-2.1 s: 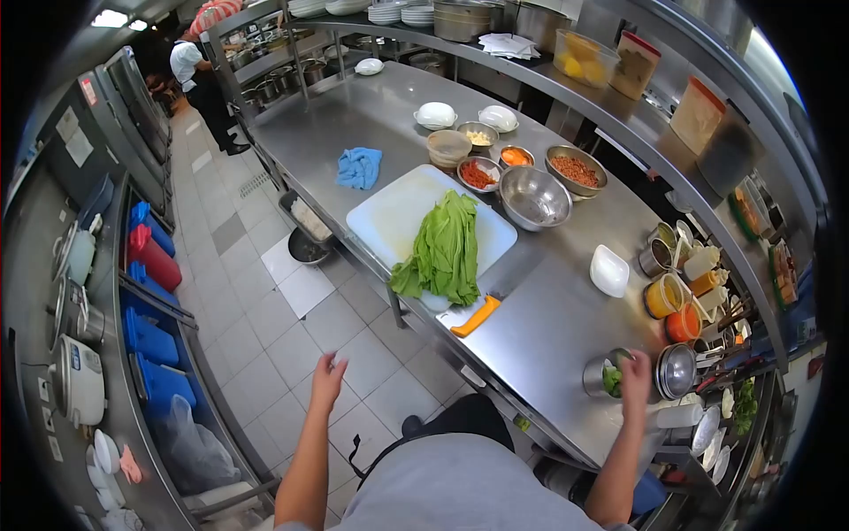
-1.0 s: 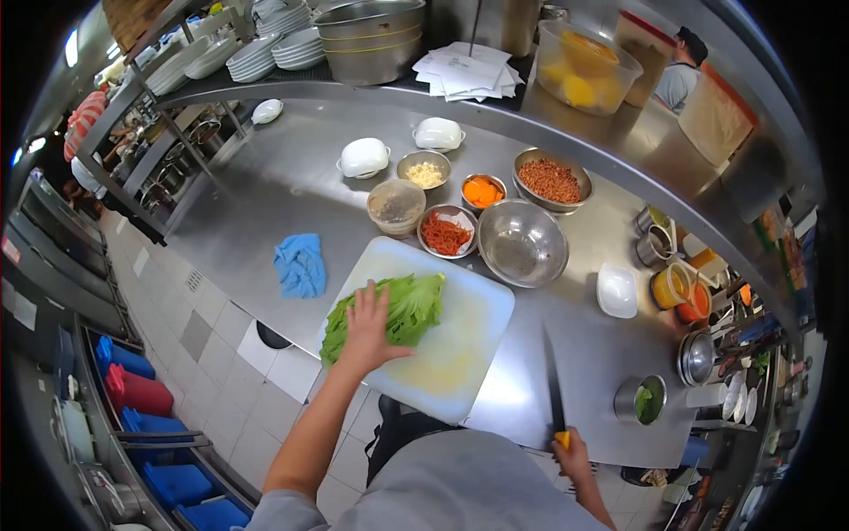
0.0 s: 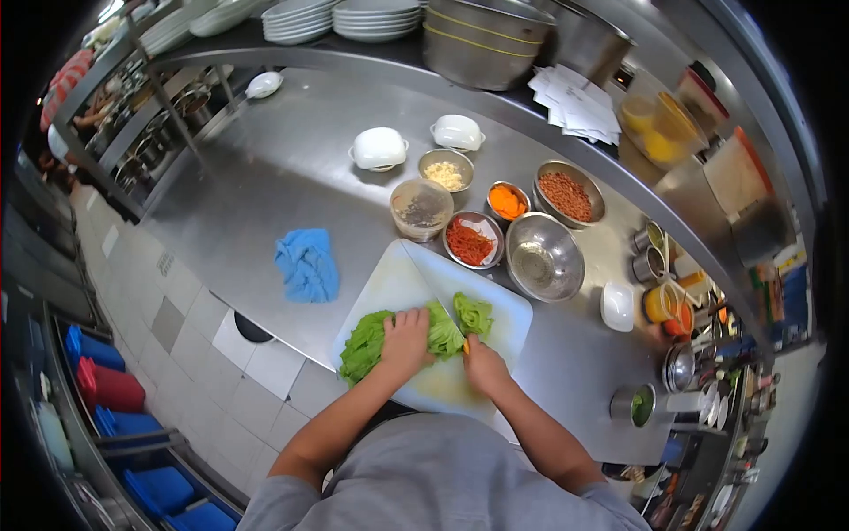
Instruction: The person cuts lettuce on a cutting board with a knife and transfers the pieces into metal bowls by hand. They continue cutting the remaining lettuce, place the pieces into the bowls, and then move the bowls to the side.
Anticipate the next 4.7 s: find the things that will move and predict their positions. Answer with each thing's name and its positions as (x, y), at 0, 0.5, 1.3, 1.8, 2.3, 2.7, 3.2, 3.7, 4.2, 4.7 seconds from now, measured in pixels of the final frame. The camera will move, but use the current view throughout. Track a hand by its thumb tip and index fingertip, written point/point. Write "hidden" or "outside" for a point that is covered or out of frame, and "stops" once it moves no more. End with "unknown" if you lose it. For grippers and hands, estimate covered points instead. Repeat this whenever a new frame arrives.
orange-handled knife: (446, 312) (535, 405) (531, 363) (531, 363) (531, 363) (531, 363) (531, 363) (531, 363) (531, 363) (537, 359)
bunch of lettuce leaves: (395, 337) (400, 324) (412, 331) (426, 337) (440, 355) (440, 355) (434, 354) (435, 358) (462, 390) (435, 337)
lettuce stem end: (472, 315) (472, 315) (516, 354) (672, 530) (642, 472) hidden hidden hidden hidden hidden
left hand: (430, 356)/(423, 306) (425, 340)/(423, 286) (435, 335)/(436, 292) (447, 340)/(437, 296) (447, 372)/(417, 349) (398, 411)/(376, 391) (402, 375)/(379, 341) (429, 355)/(413, 300) (438, 342)/(426, 292) (421, 326)/(420, 289)
right hand: (465, 352)/(471, 342) (515, 432)/(528, 425) (522, 362)/(528, 351) outside (599, 481)/(597, 489) (562, 500)/(564, 496) (552, 479)/(547, 481) (519, 429)/(529, 413) (523, 414)/(538, 399) (525, 398)/(549, 371)

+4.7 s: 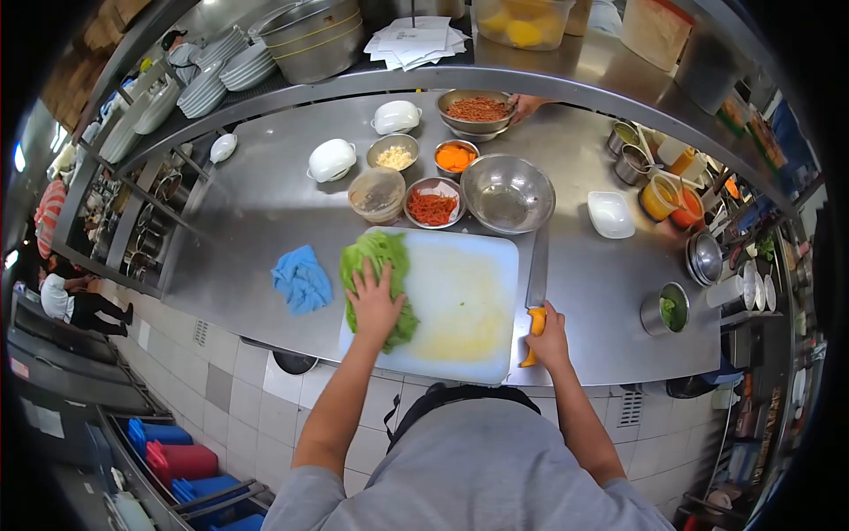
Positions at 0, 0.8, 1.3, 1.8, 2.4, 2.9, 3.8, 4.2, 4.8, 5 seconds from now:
orange-handled knife: (537, 292) (555, 330) (560, 330) (538, 329) (541, 333) (575, 325) (492, 315) (495, 337) (478, 318) (468, 304)
broad lettuce leaves: hidden hidden (414, 276) (459, 325) (448, 323) (399, 233) (454, 279) (451, 277) (445, 277) (440, 267)
small lettuce scrap: hidden hidden hidden hidden (534, 299) (555, 296) stops
left hand: (403, 294)/(388, 260) (366, 244)/(351, 237) (352, 219)/(343, 228) (418, 328)/(413, 335) (405, 329)/(401, 331) (425, 270)/(409, 253) (462, 335)/(459, 321) stops
right hand: (532, 333)/(549, 299) (562, 362)/(563, 347) (572, 362)/(573, 353) (552, 371)/(557, 353) (546, 376)/(554, 361) (574, 367)/(582, 349) (519, 376)/(521, 353) (525, 391)/(530, 373) (499, 364)/(503, 348) (489, 347)/(492, 332)

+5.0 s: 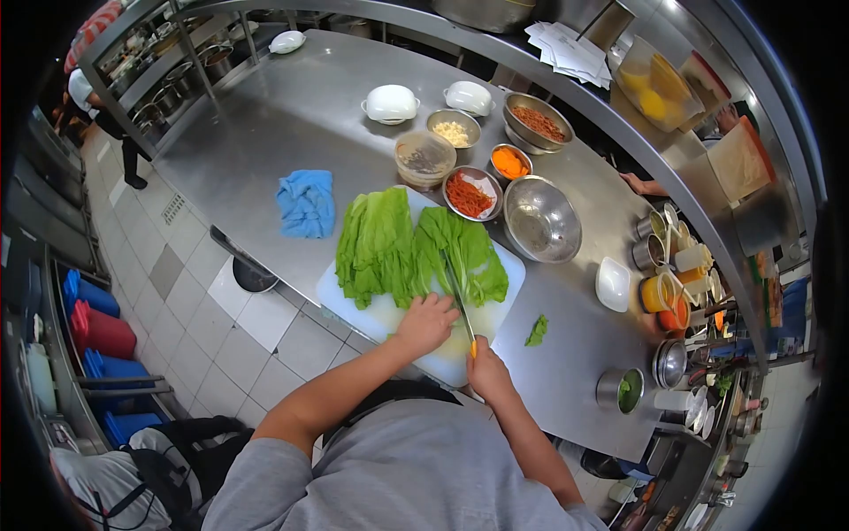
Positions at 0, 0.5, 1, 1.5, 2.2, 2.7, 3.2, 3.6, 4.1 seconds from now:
orange-handled knife: (462, 303) (480, 340) (459, 292) (475, 329) (540, 339) (537, 339) (527, 339) (518, 334) (494, 343)
broad lettuce leaves: (459, 256) (450, 264) (451, 267) (463, 260) (489, 262) (473, 267) (475, 293) (458, 309) (456, 306)
left hand: (447, 327)/(452, 314) (426, 330)/(431, 322) (427, 337)/(433, 327) (395, 259)/(395, 251) (484, 314)/(490, 291) (477, 327)/(489, 310) (487, 315)/(472, 267) (463, 309)/(481, 286) (468, 306)/(471, 293)
right hand: (470, 352)/(478, 339) (509, 401)/(514, 384) (465, 340)/(475, 324) (487, 381)/(494, 366) (536, 393)/(542, 380) (534, 396)/(541, 380) (523, 393)/(531, 377) (520, 393)/(528, 377) (508, 399)/(516, 385)

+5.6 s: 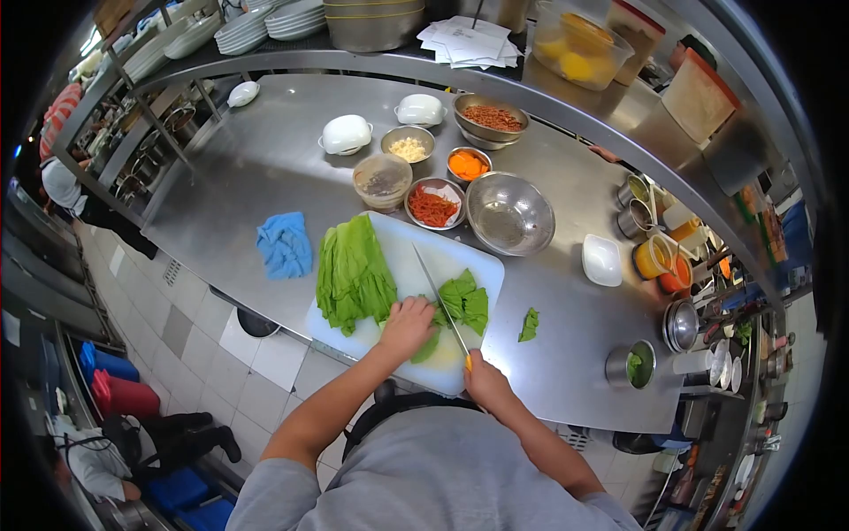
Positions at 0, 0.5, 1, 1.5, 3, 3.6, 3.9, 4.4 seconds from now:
orange-handled knife: (448, 316) (465, 320) (451, 322) (452, 333) (502, 326) stops
broad lettuce leaves: (448, 311) (456, 309) (459, 305) (454, 306) (471, 301) stops
left hand: (432, 328)/(433, 307) (434, 326)/(435, 302) (437, 324)/(436, 313) (406, 317)/(402, 304) (444, 316)/(458, 281) (511, 356)/(513, 339) (543, 375)/(541, 361) (575, 357)/(576, 339)
right hand: (465, 367)/(474, 356) (482, 375)/(491, 359) (470, 371)/(478, 362) (476, 388)/(483, 372) (509, 369)/(521, 355) (683, 335)/(689, 330) (675, 324)/(683, 318) (712, 316)/(705, 311)

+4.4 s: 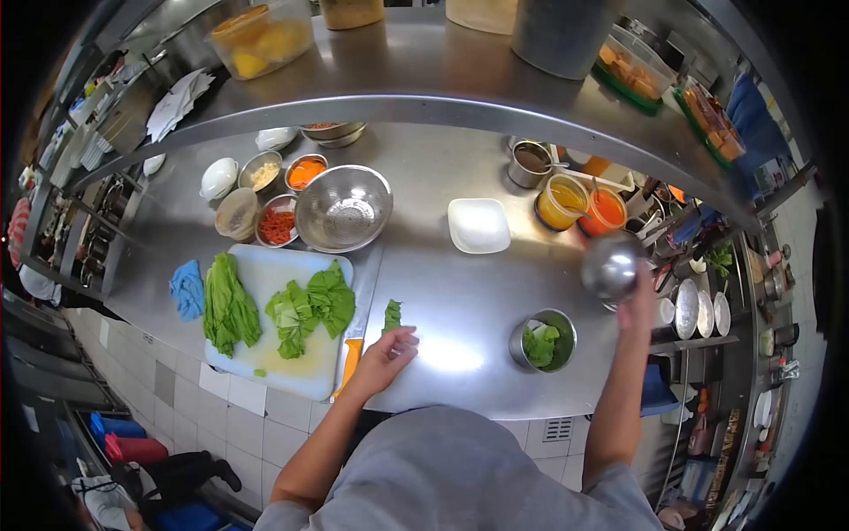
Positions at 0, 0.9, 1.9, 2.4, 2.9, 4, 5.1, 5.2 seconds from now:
broad lettuce leaves: (310, 307) (310, 307) (310, 307) (310, 307) (310, 307) (296, 310) (356, 324) (398, 333)
small lettuce scrap: (393, 315) (393, 315) (397, 329) (479, 369) (724, 395) hidden hidden hidden
small steel bowl: (614, 265) (449, 314) (463, 280) stops
straight-sided steel pot: (543, 341) (506, 351) (464, 358) (444, 344) stops
chopped lettuce pieces: (541, 344) (524, 339) (463, 280) stops
left hand: (415, 352)/(415, 330) (422, 312)/(414, 316) (391, 335)/(393, 325) (462, 368)/(464, 358) (411, 302)/(413, 299) (269, 354)/(256, 307) (323, 329)/(331, 300) (367, 333)/(377, 303)
right hand: (639, 260)/(630, 255) (524, 366)/(528, 370) (483, 390)/(479, 382) (473, 373)/(472, 350) (725, 388)/(726, 391) (306, 330)/(308, 268) (334, 335)/(338, 298) (380, 339)/(389, 302)

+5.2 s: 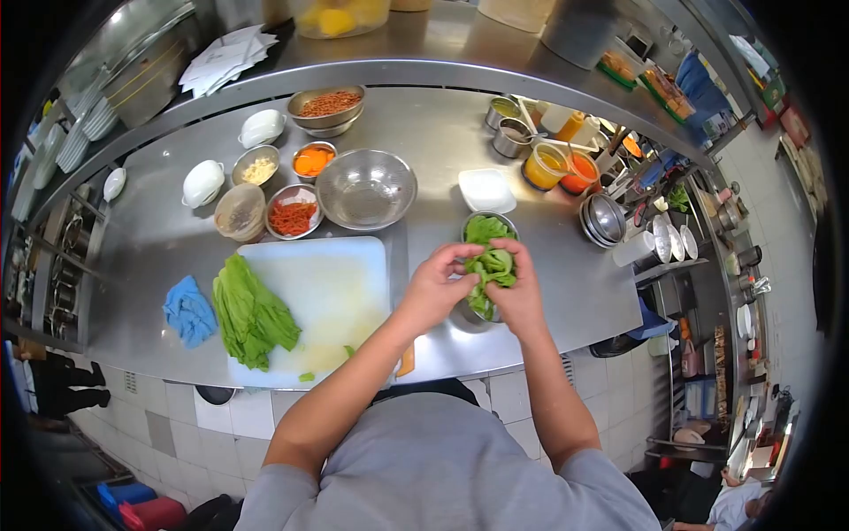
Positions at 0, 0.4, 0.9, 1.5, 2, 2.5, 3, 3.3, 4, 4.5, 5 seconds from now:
orange-handled knife: (402, 303) (402, 303) (402, 303) (402, 303) (402, 299) (401, 301) (411, 300) (420, 315) (399, 328) (415, 319) (386, 321)
broad lettuce leaves: (488, 275) (499, 300) (484, 297) (447, 284) stops
straight-sided steel pot: (476, 311) (476, 311) (485, 294) (455, 281) stops
long lettuce leaf: hidden hidden hidden hidden hidden hidden (218, 311) (302, 289) (332, 314) (343, 308) (339, 311)
left hand: (474, 276)/(478, 246) (481, 302)/(490, 281) (349, 367)/(342, 354) (262, 339)/(258, 335) (227, 280)/(220, 268) (207, 282)/(206, 269) (181, 295)/(182, 275) (272, 306)/(267, 291) (310, 331)/(299, 323) (323, 318)/(310, 310) (339, 334)/(330, 310)
right hand: (484, 280)/(491, 241) (515, 309)/(508, 281) (507, 294)/(509, 282) (437, 349)/(437, 338) (401, 351)/(414, 314) (400, 352)/(410, 315) (416, 350)/(420, 324) (434, 362)/(437, 338) (428, 373)/(426, 353) (438, 371)/(440, 347) (420, 373)/(417, 347)

